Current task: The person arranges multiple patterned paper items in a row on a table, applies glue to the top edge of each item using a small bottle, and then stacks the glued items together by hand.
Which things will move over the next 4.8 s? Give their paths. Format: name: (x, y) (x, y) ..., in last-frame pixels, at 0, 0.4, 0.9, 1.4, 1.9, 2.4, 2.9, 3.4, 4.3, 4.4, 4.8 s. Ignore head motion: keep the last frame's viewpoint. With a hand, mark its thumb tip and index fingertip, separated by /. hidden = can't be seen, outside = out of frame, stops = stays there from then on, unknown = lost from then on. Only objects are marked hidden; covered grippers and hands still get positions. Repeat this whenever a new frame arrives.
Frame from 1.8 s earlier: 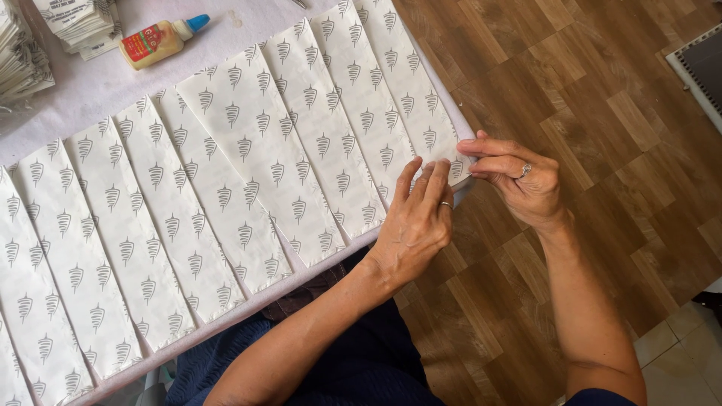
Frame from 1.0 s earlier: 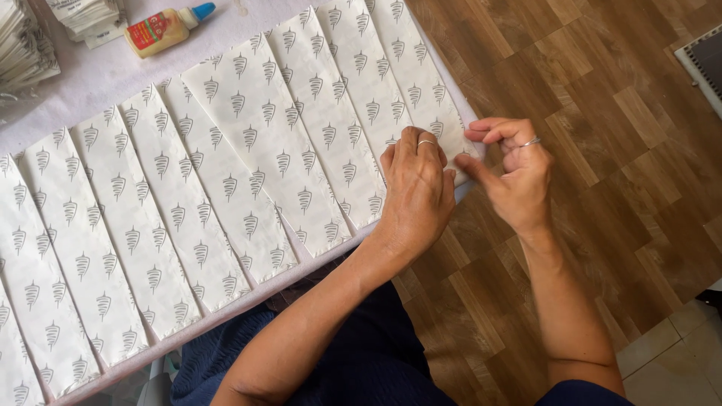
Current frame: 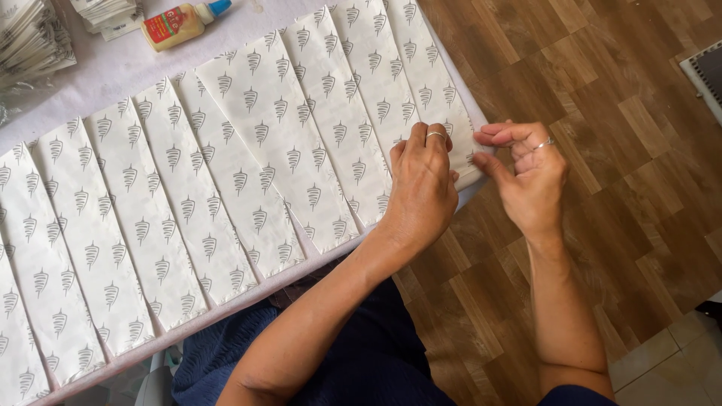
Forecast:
left hand: (452, 177)/(448, 153) (471, 171)/(450, 143) (450, 174)/(450, 151) (456, 175)/(452, 144) (442, 187)/(455, 154) (386, 206)/(393, 192) (367, 302)/(356, 287) (324, 277)/(298, 271) (449, 238)/(410, 229) (439, 218)/(420, 198) (426, 204)/(421, 197)
right hand: (469, 155)/(494, 142) (475, 152)/(494, 146) (473, 149)/(490, 146) (475, 147)/(490, 147) (478, 147)/(486, 147) (452, 177)/(455, 164) (418, 239)/(422, 224) (332, 278)/(345, 262) (431, 200)/(429, 178) (431, 199)/(426, 180) (440, 193)/(437, 186)

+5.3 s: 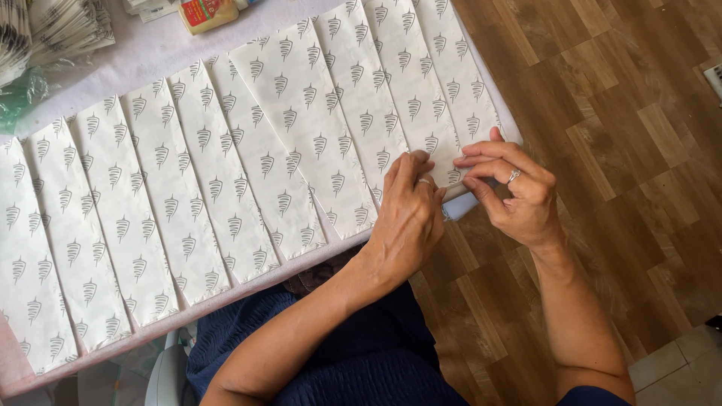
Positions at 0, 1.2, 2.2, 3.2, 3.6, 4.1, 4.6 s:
left hand: (440, 187)/(427, 196) (422, 197)/(440, 179) (392, 213)/(386, 220) (394, 203)/(386, 196) (348, 237)/(341, 219) (338, 241)/(334, 244) (343, 233)/(335, 229)
right hand: (458, 176)/(464, 178) (453, 165)/(463, 161) (412, 200)/(413, 201) (404, 189)/(410, 190) (372, 219)/(366, 206) (359, 227)/(358, 226) (346, 218)/(362, 214)

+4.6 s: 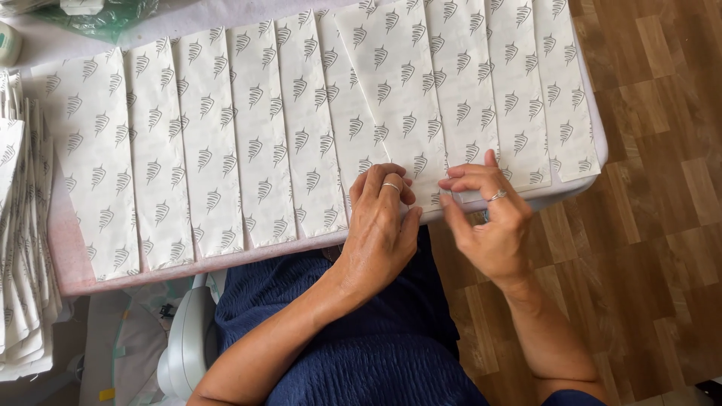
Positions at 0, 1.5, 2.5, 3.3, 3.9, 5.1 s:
left hand: (414, 212)/(411, 206) (361, 227)/(356, 231) (371, 213)/(360, 206) (305, 242)/(301, 238) (308, 233)/(297, 236) (253, 253)/(237, 239)
right hand: (434, 196)/(453, 195) (386, 219)/(388, 218) (381, 209)/(381, 200) (333, 233)/(331, 229) (321, 223)/(329, 221) (326, 218)/(313, 207)

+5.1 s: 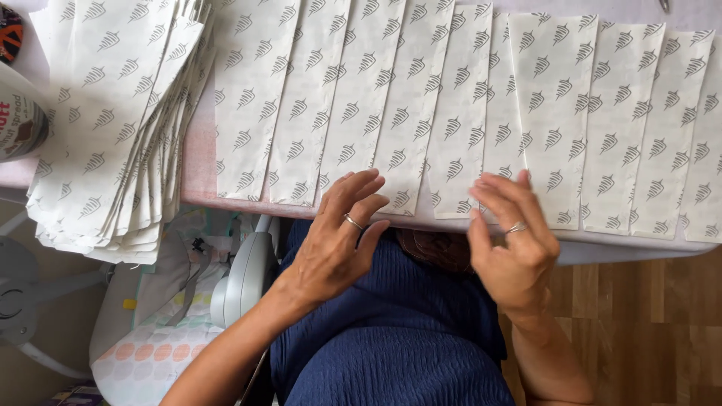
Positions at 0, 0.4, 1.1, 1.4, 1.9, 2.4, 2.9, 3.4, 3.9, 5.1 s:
left hand: (388, 216)/(387, 198) (383, 217)/(382, 213) (384, 208)/(375, 211) (377, 206)/(374, 204) (376, 205)/(382, 199) (328, 211)/(327, 193) (327, 206)/(320, 208) (327, 203)/(314, 198) (332, 199)/(321, 188) (267, 204)/(266, 206)
right hand: (469, 204)/(469, 190) (410, 217)/(412, 210) (403, 206)/(415, 203) (412, 206)/(414, 204) (412, 205)/(412, 199) (347, 212)/(345, 197) (353, 207)/(359, 212) (344, 199)/(351, 188) (355, 201)/(352, 191) (296, 204)/(306, 206)

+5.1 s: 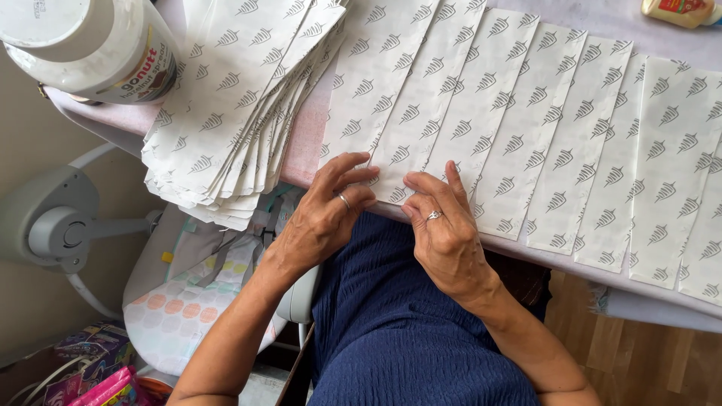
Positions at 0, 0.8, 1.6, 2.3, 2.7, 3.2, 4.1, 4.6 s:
left hand: (369, 197)/(368, 198) (361, 181)/(368, 177) (345, 186)/(356, 175) (312, 183)/(314, 183) (319, 173)/(311, 174) (306, 170)/(309, 151) (318, 166)/(299, 145) (385, 216)/(389, 207)
right hand: (401, 203)/(409, 206) (403, 199)/(405, 185) (402, 198)/(401, 180) (343, 193)/(348, 191) (343, 180)/(353, 188) (350, 184)/(349, 168) (344, 184)/(348, 168) (414, 256)/(405, 237)

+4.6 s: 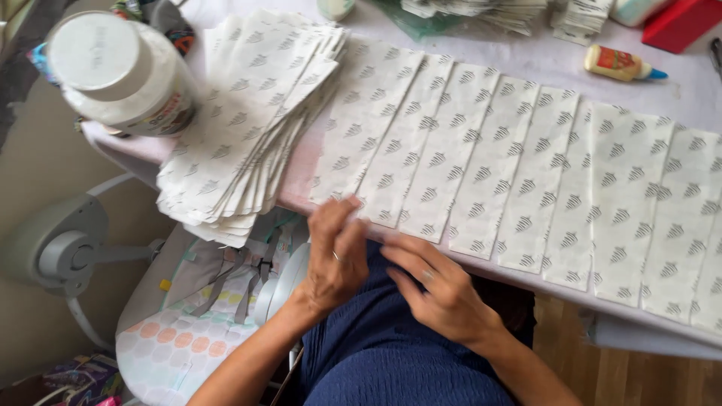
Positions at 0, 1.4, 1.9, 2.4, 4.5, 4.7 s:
left hand: (361, 230)/(364, 222) (467, 284)/(474, 284) (467, 278)/(461, 274) (480, 286)/(469, 274) (410, 166)/(389, 135) (406, 169)/(377, 122)
right hand: (388, 267)/(379, 248) (502, 299)/(505, 296) (507, 296)/(507, 298) (512, 290)/(510, 289) unknown

